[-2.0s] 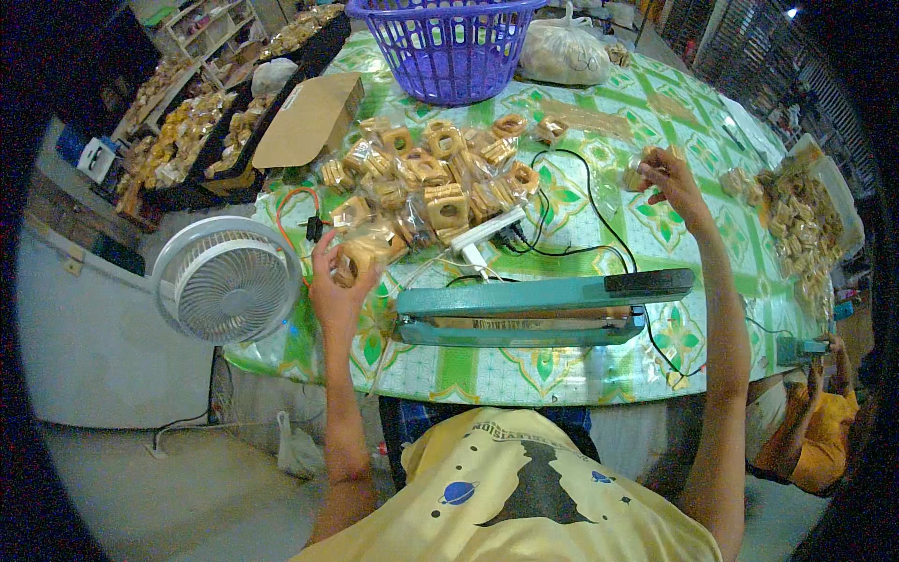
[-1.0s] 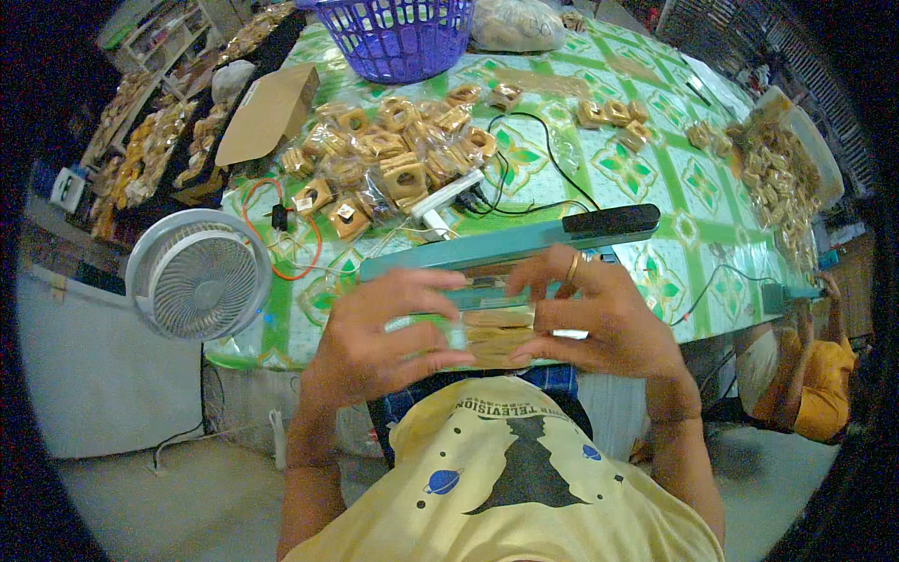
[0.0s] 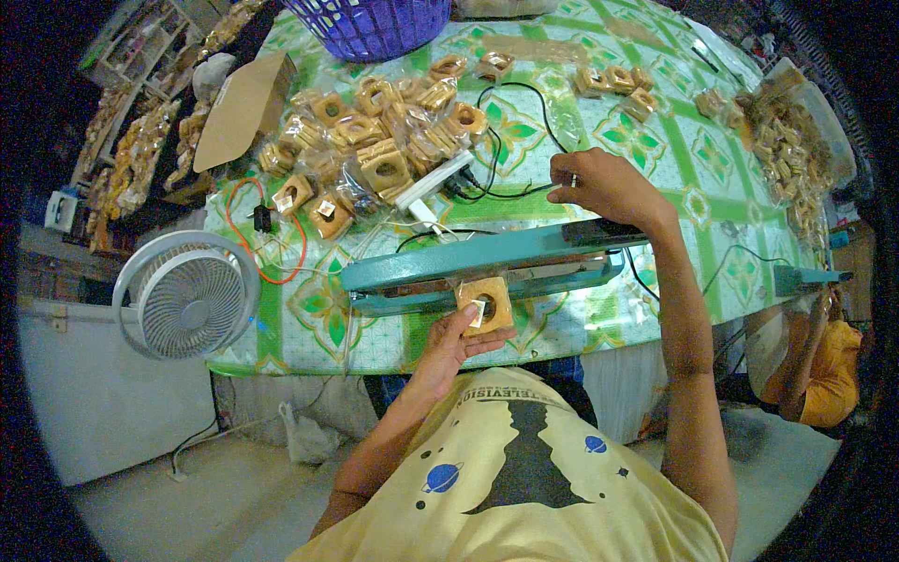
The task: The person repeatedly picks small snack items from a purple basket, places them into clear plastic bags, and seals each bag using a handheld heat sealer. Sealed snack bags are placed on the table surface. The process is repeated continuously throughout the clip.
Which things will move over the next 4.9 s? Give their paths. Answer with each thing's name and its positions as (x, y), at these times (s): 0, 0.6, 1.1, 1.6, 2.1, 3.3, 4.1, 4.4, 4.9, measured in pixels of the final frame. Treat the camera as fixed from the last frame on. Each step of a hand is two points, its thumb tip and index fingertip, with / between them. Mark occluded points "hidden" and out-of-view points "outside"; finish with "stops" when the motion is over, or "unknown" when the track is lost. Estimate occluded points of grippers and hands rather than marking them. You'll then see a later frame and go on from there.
clear bag of square biscuits: (483, 303) (480, 320) (480, 320) (481, 315) (488, 307) (583, 98) (585, 85) stops
clear bag of square biscuits: hidden hidden hidden hidden hidden (301, 141) (370, 404) (482, 400) (517, 376)
left hand: (471, 305)/(493, 306) (468, 313)/(486, 314) (468, 314)/(484, 317) (469, 309)/(488, 312) (476, 316)/(489, 315) (326, 152)/(317, 148) (334, 333)/(306, 297) (426, 406)/(357, 408) (513, 412)/(521, 343)
right hand: (558, 197)/(569, 186) (562, 191)/(577, 193) (561, 190)/(577, 194) (563, 192)/(576, 193) (571, 149)/(578, 144) (592, 68)/(599, 64) (417, 383)/(394, 286) (518, 402)/(576, 384) (544, 336)/(560, 327)

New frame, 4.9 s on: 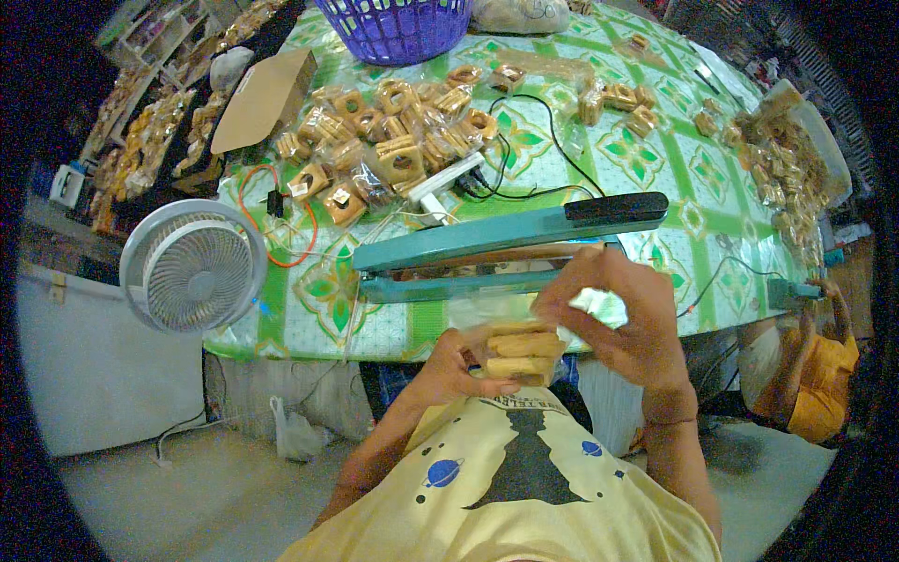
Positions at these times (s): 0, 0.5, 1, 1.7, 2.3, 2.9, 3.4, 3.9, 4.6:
teal heat sealer: (492, 250) (488, 258) (482, 275) (482, 280) (484, 272) (493, 254) stops
clear bag of square biscuits: (521, 351) (471, 302) (472, 316) (465, 336) (474, 311) (485, 333) (567, 122) hidden hidden
clear bag of square biscuits: hidden hidden hidden hidden hidden hidden hidden (470, 112) (545, 227)
left hand: (514, 394)/(523, 329) (461, 305)/(473, 303) (462, 313)/(472, 312) (458, 324)/(467, 318) (463, 308)/(473, 302) (477, 359)/(480, 321) (427, 159)/(423, 132) (463, 90)/(459, 84) (444, 182)/(436, 179)
right hand: (550, 305)/(566, 292) (565, 193)/(582, 201) (556, 218)/(567, 227) (558, 220)/(569, 230) (570, 201)/(580, 206) (500, 291)/(500, 268) (583, 94)/(593, 93) (533, 119)/(526, 103) (567, 256)/(614, 206)

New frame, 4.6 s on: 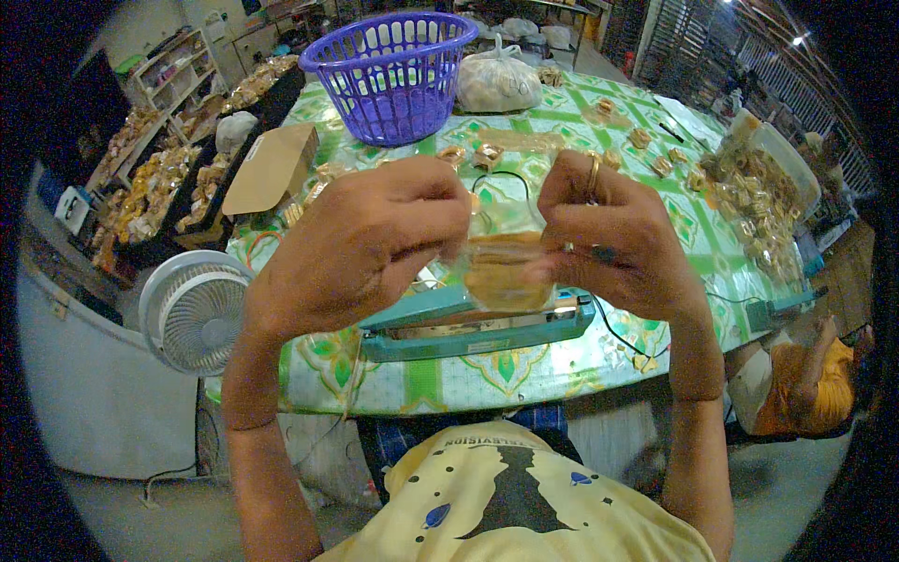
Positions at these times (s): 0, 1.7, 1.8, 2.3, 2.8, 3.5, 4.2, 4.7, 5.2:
clear bag of square biscuits: (507, 271) (478, 365) (475, 362) (467, 363) (462, 378) (463, 370) (490, 389) (636, 292) (588, 183)
clear bag of square biscuits: (396, 236) (396, 236) (396, 236) (396, 236) (396, 236) (396, 236) (396, 236) (400, 234) (388, 198)
left hand: (437, 244)/(432, 242) (473, 368)/(480, 367) (465, 362)/(475, 361) (457, 355)/(467, 360) (451, 366)/(459, 366) (449, 358)/(456, 361) (478, 399)/(483, 373) (415, 253)/(405, 229) (374, 194)/(369, 192)
right hand: (524, 289)/(556, 251) (539, 241)/(554, 242) (538, 247)/(552, 248) (533, 281)/(547, 284) (533, 279)/(547, 286) (544, 261)/(554, 265) (488, 396)/(490, 333) (645, 273)/(642, 274) (613, 261)/(613, 249)

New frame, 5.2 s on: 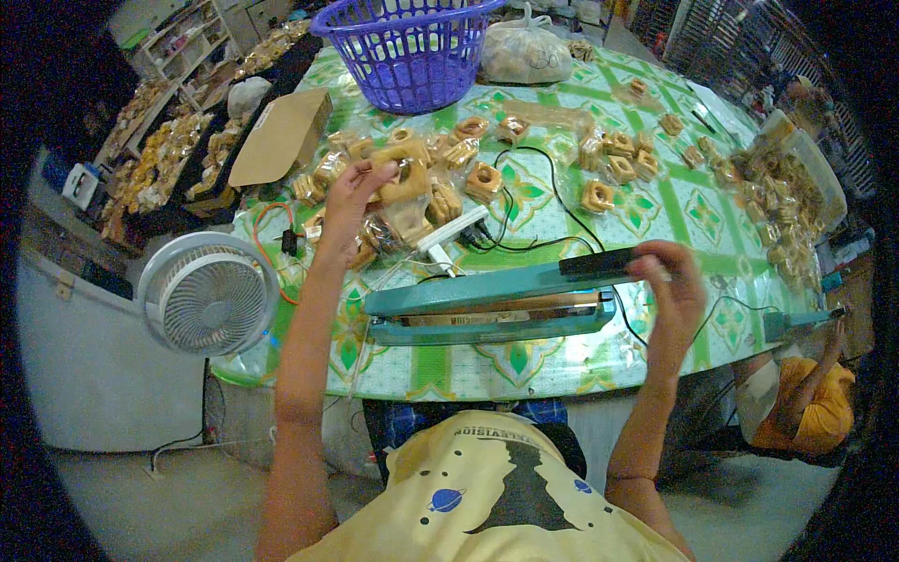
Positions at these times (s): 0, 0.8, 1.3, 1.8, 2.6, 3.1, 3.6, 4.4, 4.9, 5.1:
teal heat sealer: (494, 299) (494, 299) (494, 299) (494, 299) (493, 304) (487, 320) (485, 325) (489, 309) (491, 300) (491, 300)
clear bag of square biscuits: (403, 171) (468, 368) (501, 374) (498, 383) (480, 348) (474, 354) (470, 361) (478, 347) (503, 380) (511, 392)
left hand: (387, 169)/(382, 166) (451, 407)/(456, 324) (463, 411)/(437, 387) (461, 413)/(441, 375) (466, 342)/(478, 341) (459, 344)/(477, 346) (455, 344)/(475, 349) (458, 342)/(472, 337) (488, 389)/(497, 371) (497, 401)/(505, 379)
right hand: (643, 265)/(645, 252) (494, 391)/(498, 374) (538, 399)/(543, 387) (520, 391)/(548, 391) (570, 240)/(584, 235) (565, 262)/(576, 265) (566, 268)/(577, 270) (583, 234)/(588, 231) (518, 349)/(525, 317) (532, 353)/(536, 335)

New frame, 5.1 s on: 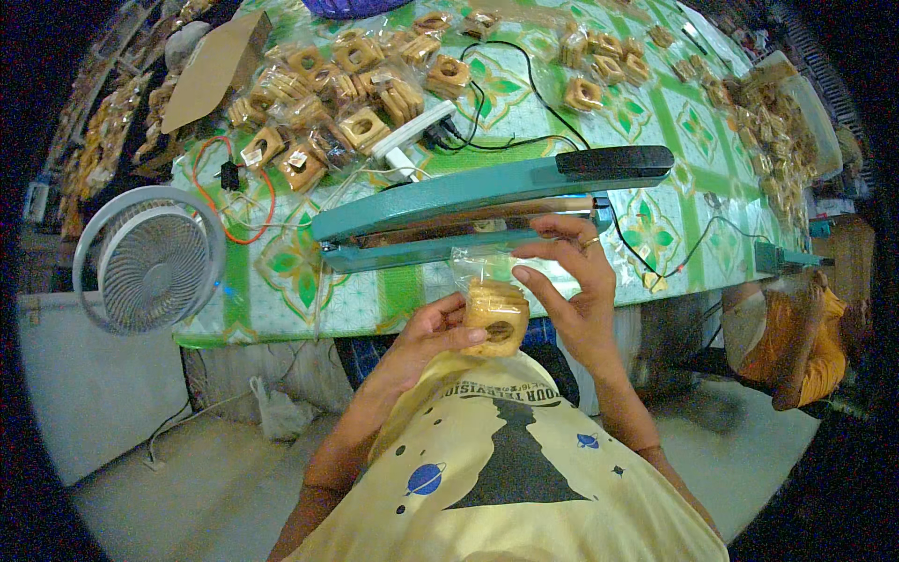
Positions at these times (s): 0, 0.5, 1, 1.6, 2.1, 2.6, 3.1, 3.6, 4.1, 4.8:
teal heat sealer: (468, 208) (468, 208) (468, 208) (468, 208) (468, 208) (468, 208) (468, 209) (462, 226) stops
clear bag of square biscuits: (496, 316) (488, 312) (443, 300) (479, 304) (482, 300) (487, 301) (457, 249) (451, 262) stops
left hand: (482, 332)/(488, 302) (480, 333)/(480, 270) (413, 284)/(424, 279) (467, 302)/(468, 284) (465, 315)/(450, 267) (487, 314)/(491, 296) (441, 248)/(457, 248) (435, 255)/(450, 258) stops
right hand: (521, 271)/(526, 249) (510, 292)/(514, 283) (521, 288)/(531, 275) (487, 295)/(490, 290) (482, 312)/(480, 301) (566, 178)/(570, 174) (550, 142)/(573, 145) (535, 173)/(547, 178) (539, 171)/(548, 174) (546, 153)/(554, 151)

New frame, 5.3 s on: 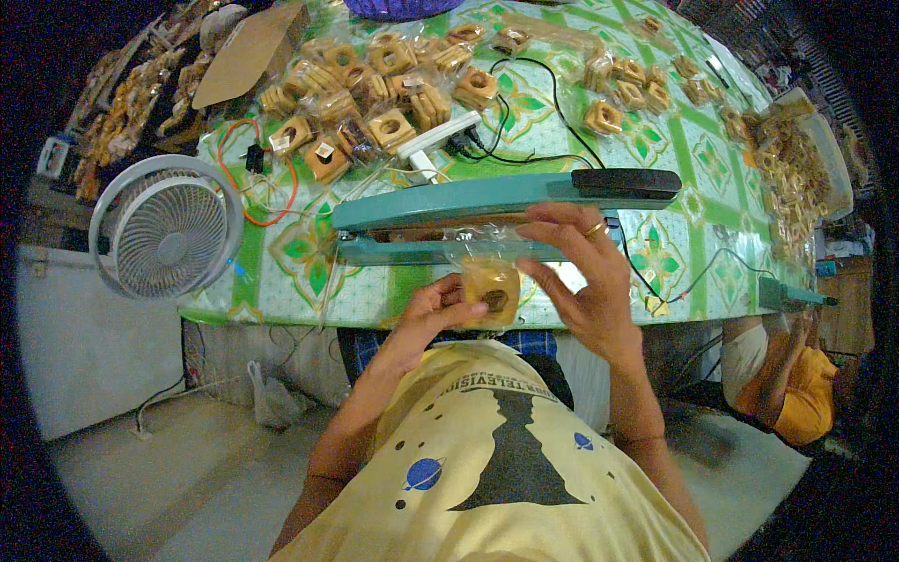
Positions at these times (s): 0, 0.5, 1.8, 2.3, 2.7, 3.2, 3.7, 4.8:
clear bag of square biscuits: (489, 289) (634, 269) (645, 113) stops
clear bag of square biscuits: (428, 104) (428, 104) (525, 292) (504, 346) (519, 293) (503, 268) (500, 276) (501, 265)
left hand: (478, 307)/(482, 285) (452, 188)/(449, 174) (436, 315)/(411, 257) (489, 392)/(505, 286) (510, 302)/(514, 299) (495, 266)/(503, 274) stops
right hand: (529, 266)/(530, 228) (646, 265)/(645, 248) (586, 379)/(636, 293) (558, 346)/(575, 338) (592, 129)/(599, 121) (564, 176)/(576, 178) (564, 179)/(578, 187) (580, 157)/(586, 156)

